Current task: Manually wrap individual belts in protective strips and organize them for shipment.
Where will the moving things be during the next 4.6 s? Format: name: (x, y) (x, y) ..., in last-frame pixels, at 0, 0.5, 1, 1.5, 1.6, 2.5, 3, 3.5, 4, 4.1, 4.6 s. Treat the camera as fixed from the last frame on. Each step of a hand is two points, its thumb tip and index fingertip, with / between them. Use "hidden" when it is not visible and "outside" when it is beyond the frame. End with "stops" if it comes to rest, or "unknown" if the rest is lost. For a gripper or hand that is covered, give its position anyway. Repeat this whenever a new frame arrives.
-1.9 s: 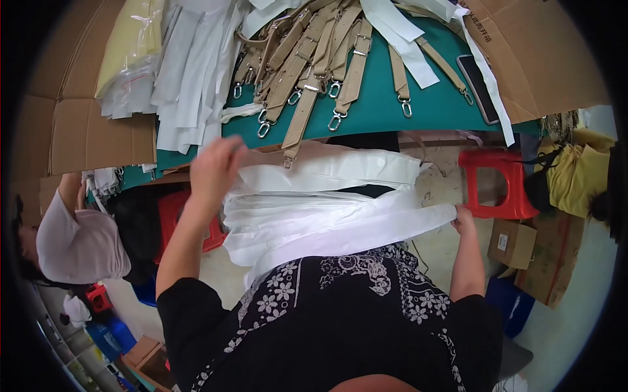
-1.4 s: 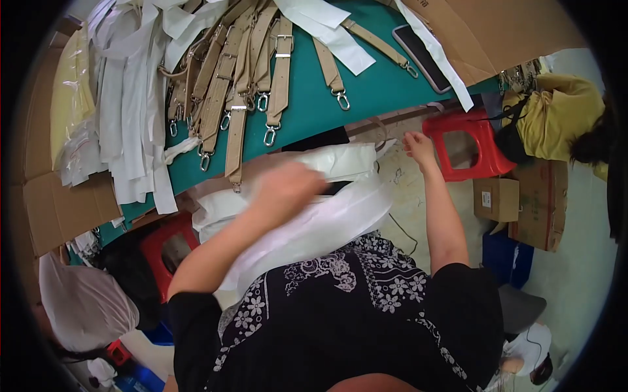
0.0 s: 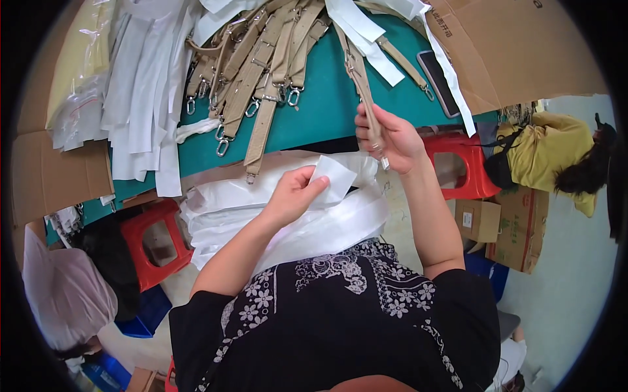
white protective sleeve: (332, 181) (319, 180) (321, 179) (310, 181) (303, 184) (279, 183) (287, 165) (299, 154) (302, 167) (272, 149) (250, 182)
tan strap with metal clasps: (361, 83) (370, 85) (355, 81) (315, 83) (311, 83) (314, 69) (320, 67) (326, 72) (417, 18) (412, 34) (314, 90)
left hand: (330, 181)/(334, 179) (317, 191)/(311, 187) (313, 188)/(306, 187) (303, 168)/(307, 161) (296, 169)/(300, 165) (259, 172)/(254, 154) (291, 129)/(288, 128) (308, 123)/(305, 109) (206, 252)/(203, 241) (157, 254)/(152, 246) (246, 201)/(235, 164)
right hand: (377, 106)/(358, 110) (375, 105)/(364, 107) (349, 107)/(341, 109) (311, 146)/(308, 149) (314, 123)/(305, 134) (297, 102)/(290, 95) (304, 130)/(299, 117) (318, 123)/(310, 113) (511, 53)/(496, 34) (484, 60)/(471, 44) (273, 175)/(275, 149)

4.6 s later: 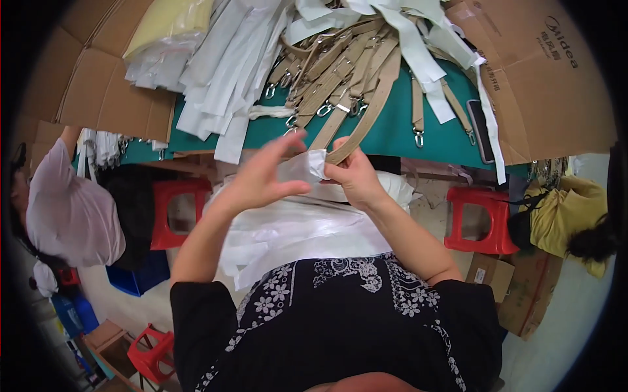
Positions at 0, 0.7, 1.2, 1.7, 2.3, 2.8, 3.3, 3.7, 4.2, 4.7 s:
white protective sleeve: (302, 171) (273, 172) (234, 147) (113, 227) (251, 160) (289, 156) (286, 158) (298, 161) (351, 223) (338, 240)
tan strap with metal clasps: (376, 108) (378, 33) outside (155, 5) (340, 49) (327, 114) (331, 115) (315, 126) hidden hidden
left hand: (297, 182)/(297, 150) (287, 148)/(286, 137) (207, 85)/(220, 87) (42, 166)/(52, 168) (242, 132)/(248, 138) (279, 123)/(284, 133) (274, 138)/(275, 147) (283, 137)/(284, 139) (247, 235)/(236, 219) (258, 237)/(249, 230)
right hand: (325, 169)/(332, 149) outside unknown

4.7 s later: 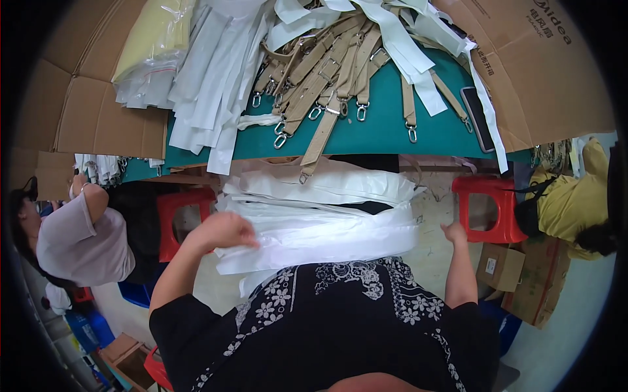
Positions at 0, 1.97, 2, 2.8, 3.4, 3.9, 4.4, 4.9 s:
white protective sleeve: (329, 184) (385, 172) (380, 168) (333, 192) (325, 178) (327, 189) (331, 182) (321, 196)
tan strap with metal clasps: hidden (388, 119) (386, 119) (363, 111) (358, 109) (355, 116) (368, 118) (342, 125)
left hand: (259, 242)/(250, 235) (369, 167)/(369, 155) (364, 165)/(363, 153) (333, 190)/(331, 184) (249, 124)/(248, 119) (329, 182)/(328, 191) (327, 197)/(326, 194) (320, 186)/(325, 189)
right hand: (442, 224)/(446, 229) (406, 155)/(405, 160) (399, 163)/(402, 158) (380, 139)/(362, 138) (350, 161)/(354, 150) (350, 168)/(348, 159) (359, 143)/(355, 140) (346, 157)/(334, 151)

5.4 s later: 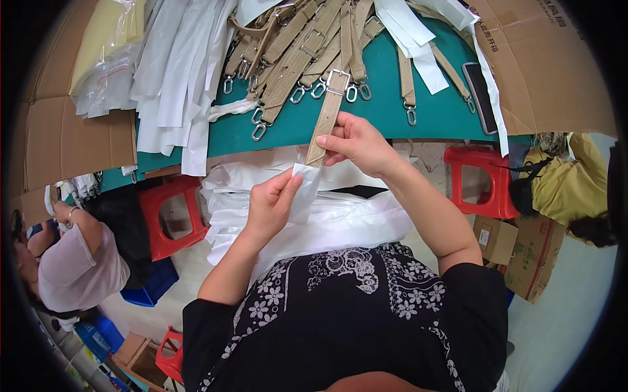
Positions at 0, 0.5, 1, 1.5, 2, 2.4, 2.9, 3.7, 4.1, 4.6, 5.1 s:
white protective sleeve: (303, 192) (303, 189) (308, 196) (305, 168) (326, 122) (328, 144) (321, 152) (346, 97) (318, 102) (288, 157) (236, 161)
tan strap with metal clasps: (331, 103) (330, 100) (339, 90) (357, 79) (407, 19) (389, 37) (385, 50) (421, 19) (430, 12) (365, 64) (325, 20)
left hand: (300, 179)/(304, 171) (305, 164)/(312, 160) (306, 175)/(312, 170) (302, 136)/(298, 140) (354, 51)/(342, 55) (342, 93)/(336, 96) (349, 111)/(338, 111) (308, 132)/(370, 79) (178, 222)/(178, 204) (277, 182)/(266, 125) (243, 149)/(245, 140)
right hand: (318, 138)/(315, 131) (314, 153)/(307, 145) (323, 112)/(319, 113) (338, 112)/(330, 97) (418, 19)/(375, 21) (384, 72)/(367, 62) (379, 114)/(363, 86) (473, 19)/outside (536, 51)/(525, 34) (307, 156)/(310, 116) outside

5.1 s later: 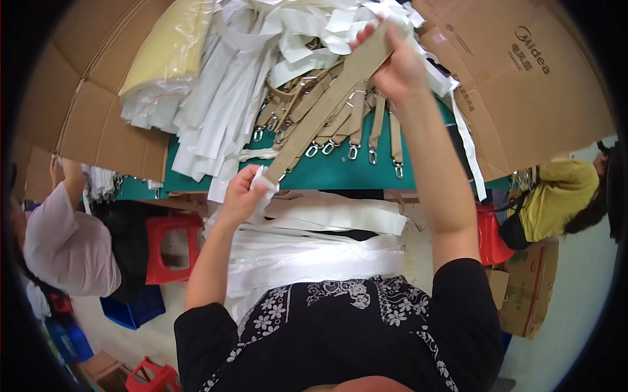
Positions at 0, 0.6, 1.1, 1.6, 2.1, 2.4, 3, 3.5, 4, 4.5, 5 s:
white protective sleeve: (259, 194) (248, 167) (132, 238) (221, 206) (241, 185) (280, 175) (298, 186) (348, 241) (331, 271) stops
tan strap with metal clasps: (339, 93) (305, 28) (217, 106) (360, 96) (349, 91) (334, 111) (318, 165) hidden hidden hidden hidden
white protective sleeve: hidden hidden hidden hidden hidden hidden hidden (325, 217) (325, 217) (366, 221) (404, 224)
left hand: (267, 185)/(268, 179) (235, 103)/(247, 100) (58, 195)/(63, 194) (217, 173)/(219, 172) (240, 147)/(240, 149) (273, 147)/(272, 153) (293, 167)/(291, 169) (259, 259)/(246, 245) (243, 266)/(233, 259) (369, 236)/(366, 230) (400, 221)/(395, 214)
right hand: (389, 29)/(372, 23) outside (281, 23)/(264, 13) (437, 52)/(406, 33) (394, 58)/(377, 43) (302, 147)/(293, 131) (312, 171)/(311, 166) (453, 228)/(445, 220) (432, 258)/(440, 254) (388, 233)/(391, 225) (410, 224)/(426, 203)

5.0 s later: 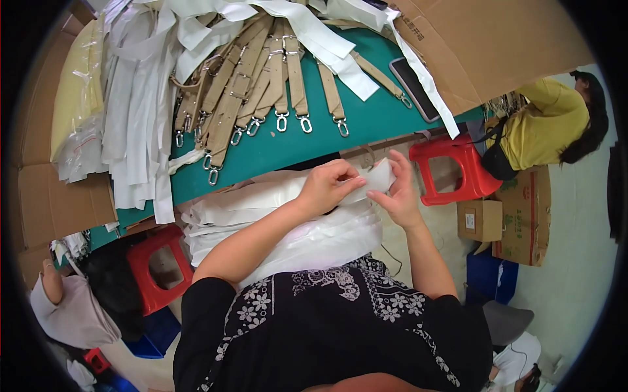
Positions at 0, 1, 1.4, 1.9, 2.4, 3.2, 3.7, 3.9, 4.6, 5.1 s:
white protective sleeve: (371, 181) (281, 176) (269, 187) (274, 195) (279, 198) (280, 190) (275, 192) (266, 187) (263, 176) (272, 147)
tan strap with metal clasps: hidden hidden hidden (241, 96) (287, 89) (270, 87) (267, 86) (252, 82) (255, 78) (258, 83)
left hand: (360, 185)/(353, 178) (196, 164)/(188, 158) (245, 181)/(244, 173) (246, 196)/(245, 192) (257, 201)/(251, 191) (261, 180)/(265, 176) (253, 175)/(260, 177) (236, 169)/(250, 169) (235, 158)/(247, 153) (240, 146)/(233, 139)
right hand: (374, 185)/(387, 158) (267, 159)/(271, 160) (258, 166)/(260, 163) (233, 113)/(254, 118) (289, 69)/(278, 91) (265, 113)/(256, 131) (273, 72)/(252, 90) (249, 86)/(237, 97) (251, 101)/(240, 105) (258, 122)/(245, 118)

